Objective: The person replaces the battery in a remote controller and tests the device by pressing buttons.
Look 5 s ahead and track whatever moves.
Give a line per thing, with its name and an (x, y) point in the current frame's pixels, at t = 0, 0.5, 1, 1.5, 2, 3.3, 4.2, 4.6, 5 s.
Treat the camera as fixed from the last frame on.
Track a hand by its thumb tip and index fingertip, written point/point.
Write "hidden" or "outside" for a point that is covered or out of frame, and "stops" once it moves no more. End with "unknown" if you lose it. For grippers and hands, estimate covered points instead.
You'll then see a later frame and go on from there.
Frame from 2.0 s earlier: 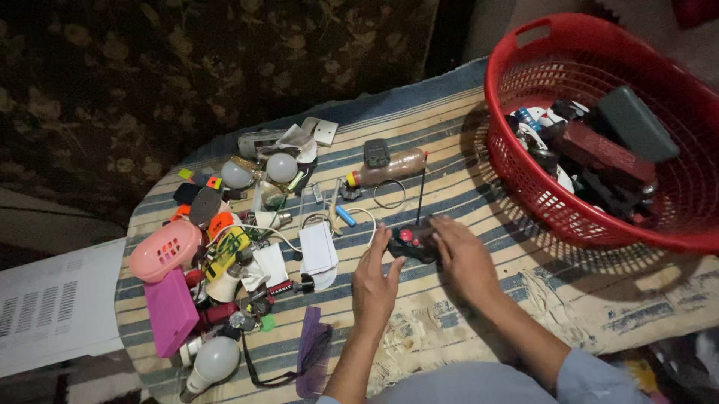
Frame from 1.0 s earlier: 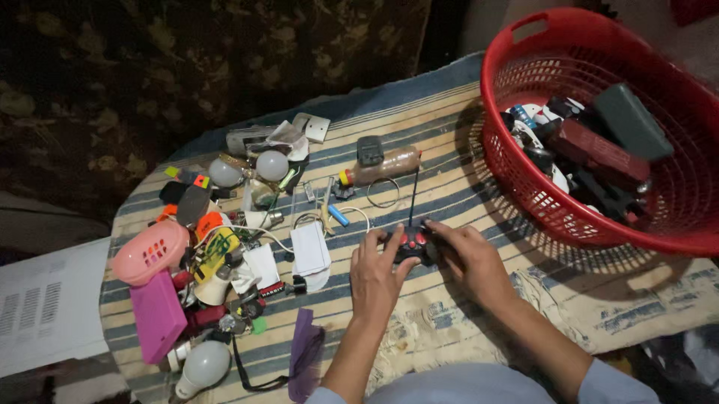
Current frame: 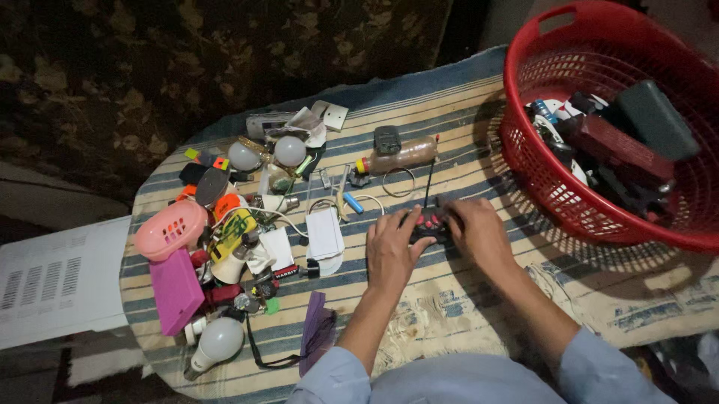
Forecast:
dark gray cloth: (448, 213) (448, 225) (445, 204) (453, 223) (457, 209) (447, 222) (442, 221) (449, 214) (434, 228)
right hand: (452, 222)/(445, 204) (462, 234)/(449, 205) (455, 216)/(448, 197) (462, 243)/(451, 214) (448, 209)/(446, 195) (449, 242)/(447, 213) (446, 234)/(445, 216) (448, 229)/(443, 212) (440, 231)/(440, 219)

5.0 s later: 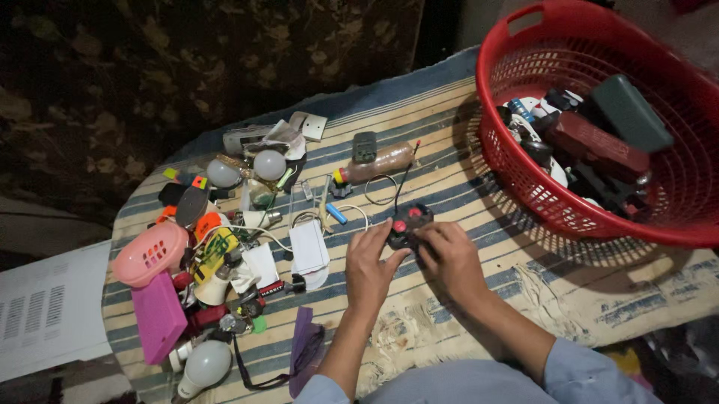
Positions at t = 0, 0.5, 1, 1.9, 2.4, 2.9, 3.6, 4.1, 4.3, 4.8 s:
black remote controller with red buttons and antenna: (409, 224) (411, 227) (412, 226) (411, 224) (411, 226) (425, 231) (419, 228) (434, 225) (448, 228) (427, 228)
dark gray cloth: (417, 240) (426, 244) (407, 251) (400, 241) (391, 242) (414, 232) (423, 220) (453, 220) (467, 215) (452, 228)
left hand: (408, 255)/(389, 221) (403, 255)/(391, 222) (397, 256)/(391, 224) (391, 256)/(369, 207) (388, 256)/(365, 209) (407, 259)/(383, 206) (409, 253)/(369, 195) (435, 250)/(409, 189) (451, 263)/(439, 201) (431, 246)/(412, 209)
right hand: (423, 243)/(422, 231) (422, 255)/(420, 238) (409, 267)/(406, 249) (421, 261)/(405, 236) (415, 270)/(394, 242) (419, 269)/(402, 245) (449, 236)/(434, 214) (447, 231)/(447, 211) (470, 223)/(479, 204) (453, 232)/(459, 223)

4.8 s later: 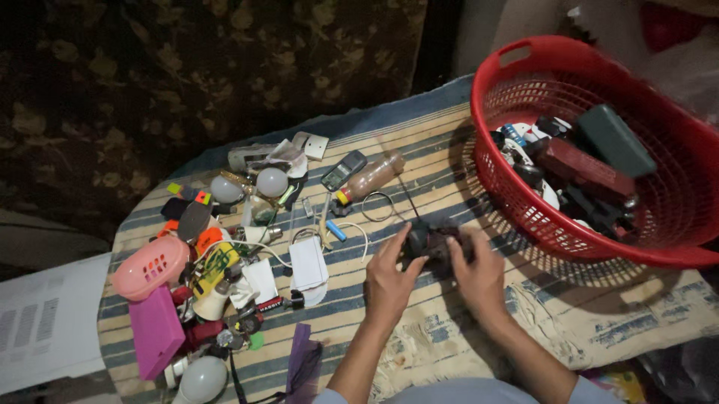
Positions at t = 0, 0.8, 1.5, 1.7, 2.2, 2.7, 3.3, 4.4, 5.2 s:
black remote controller with red buttons and antenna: (422, 241) (400, 253) (394, 262) (395, 260) (401, 251) (394, 224) (392, 218) (396, 255) (393, 254)
dark gray cloth: (446, 242) (420, 238) (410, 255) (413, 237) (419, 250) (448, 245) (419, 232) (431, 245) (429, 245)
left hand: (426, 259)/(408, 223) (414, 266)/(397, 240) (400, 271)/(392, 243) (399, 272)/(392, 245) (402, 268)/(395, 255) (375, 228)/(385, 220) (375, 218)/(389, 209) (417, 280)/(368, 223) (411, 276)/(371, 238)
right hand: (447, 246)/(453, 237) (415, 229)/(414, 220) (415, 270)/(406, 247) (418, 276)/(400, 246) (410, 282)/(391, 244) (456, 243)/(455, 219) (416, 250)/(410, 227) (453, 239)/(457, 216) (437, 239)/(440, 227)

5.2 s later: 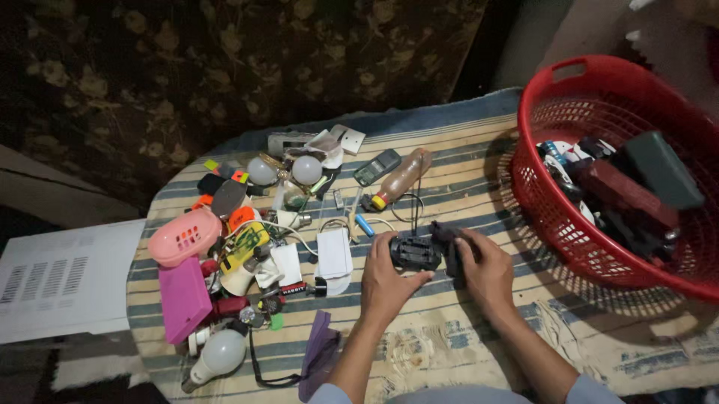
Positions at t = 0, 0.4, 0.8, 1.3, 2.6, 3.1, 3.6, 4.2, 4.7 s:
black remote controller with red buttons and antenna: (415, 252) (410, 249) (410, 250) (410, 251) (417, 253) (421, 242) (420, 235) stops
dark gray cloth: (452, 247) (434, 244) (428, 244) (425, 232) (397, 257) (475, 269) (478, 258) (457, 264) (446, 278)
blue battery: (364, 226) (364, 226) (364, 226) (364, 226) (364, 226) (364, 226) (365, 223) (445, 254) (440, 268)
left hand: (431, 276)/(395, 234) (426, 272)/(393, 228) (425, 271)/(390, 228) (421, 274)/(390, 231) (394, 266)/(395, 245) (415, 259)/(399, 221) (375, 224)/(352, 215) (433, 262)/(437, 252) (434, 272)/(436, 271)
right hand: (460, 242)/(464, 231) (449, 283)/(434, 251) (445, 257)/(432, 235) (444, 250)/(435, 228) (434, 298)/(406, 272) (501, 252)/(489, 254) (504, 240)/(502, 232) (473, 253)/(467, 239) (442, 277)/(449, 278)

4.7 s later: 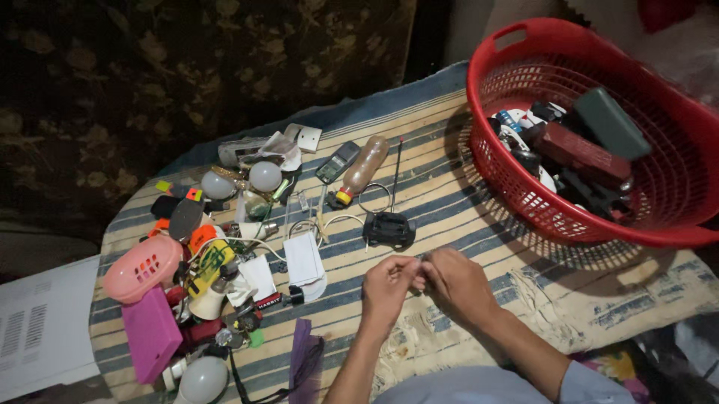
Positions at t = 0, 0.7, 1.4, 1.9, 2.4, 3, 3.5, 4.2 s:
dark gray cloth: (427, 269) (435, 272) (431, 280) (448, 259) (435, 259) (425, 268) (426, 266) (431, 272)
left hand: (415, 265)/(418, 263) (413, 270)/(412, 260) (423, 270)/(423, 265) (400, 252)/(406, 252) (425, 276)/(403, 243) (424, 286)/(414, 235) (422, 272)/(425, 274) (409, 266)/(413, 264)
right hand: (422, 269)/(430, 269) (437, 255)/(436, 261) (423, 252)/(430, 265) (467, 233)/(447, 241) (433, 257)/(430, 241) (418, 265)/(428, 268) (426, 253)/(439, 264) (430, 262)/(427, 254)

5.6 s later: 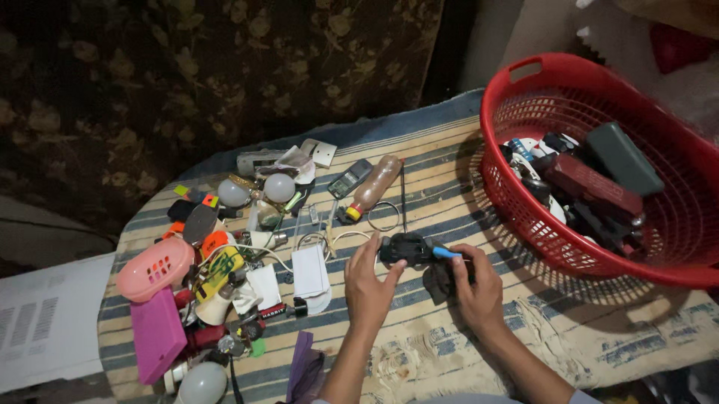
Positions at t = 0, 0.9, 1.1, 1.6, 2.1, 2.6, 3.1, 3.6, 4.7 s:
blue battery: (446, 254) (426, 255) (419, 252) (366, 240) (371, 229) stops
red and black battery: (272, 311) (272, 311) (272, 311) (272, 311) (290, 305) (288, 271) (282, 256) hidden hidden
left hand: (403, 265)/(376, 233) (402, 268)/(378, 235) (398, 265)/(376, 240) (334, 273)/(331, 263) (280, 320)/(282, 304) (286, 277)/(283, 261) (289, 250)/(293, 245) (237, 231)/(245, 213) (240, 227)/(246, 225)
right hand: (458, 257)/(458, 247) (439, 264)/(438, 251) (435, 263)/(436, 247) (367, 249)/(365, 229) (359, 262)/(355, 253) (369, 285)/(361, 278) (353, 271)/(347, 265) (325, 249)/(321, 232) (365, 266)/(350, 242)

